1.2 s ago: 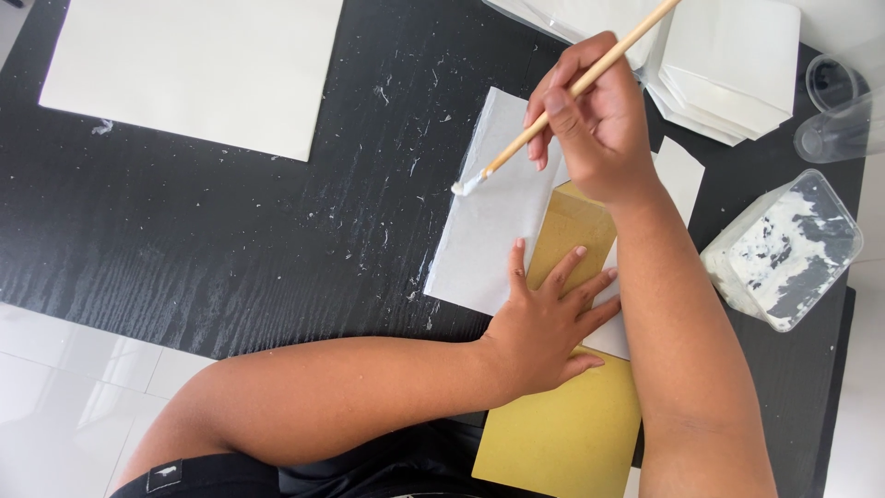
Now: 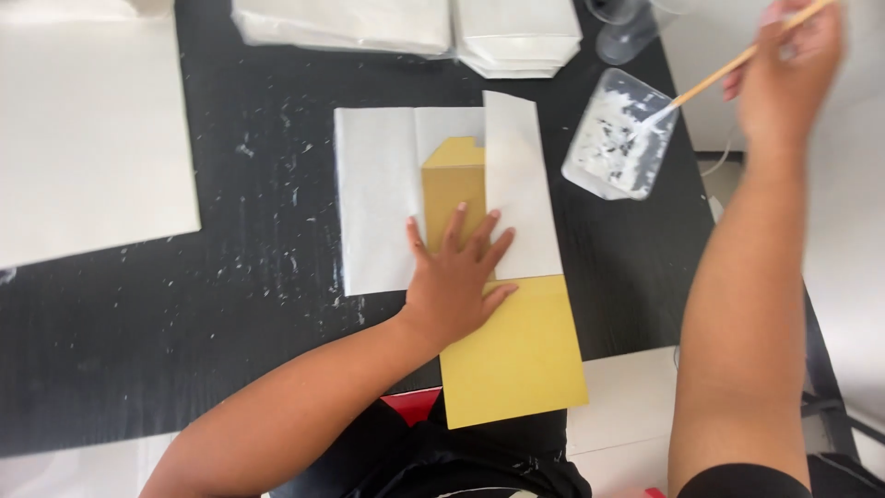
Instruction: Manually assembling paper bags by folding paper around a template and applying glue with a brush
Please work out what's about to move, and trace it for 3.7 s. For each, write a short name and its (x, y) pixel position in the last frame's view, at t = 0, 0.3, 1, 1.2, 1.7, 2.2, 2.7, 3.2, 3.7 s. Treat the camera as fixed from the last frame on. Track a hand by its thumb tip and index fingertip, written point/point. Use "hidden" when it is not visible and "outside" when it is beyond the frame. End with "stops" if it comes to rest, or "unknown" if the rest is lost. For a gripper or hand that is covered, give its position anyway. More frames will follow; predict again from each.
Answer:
wooden-handled glue brush: (737, 62) (722, 90) (706, 75) stops
left hand: (516, 288)/(511, 228) (516, 290)/(514, 232) (517, 285)/(511, 233) (515, 287)/(508, 230) (518, 283)/(507, 228) (425, 134)/(391, 111) (410, 108)/(392, 101) (398, 109)/(392, 104) (386, 109)/(374, 73)
right hand: (778, 27)/(779, 10) (704, 76)/(707, 108) (511, 176)/(506, 133) (487, 177)/(498, 136) (498, 165)/(500, 127) stops

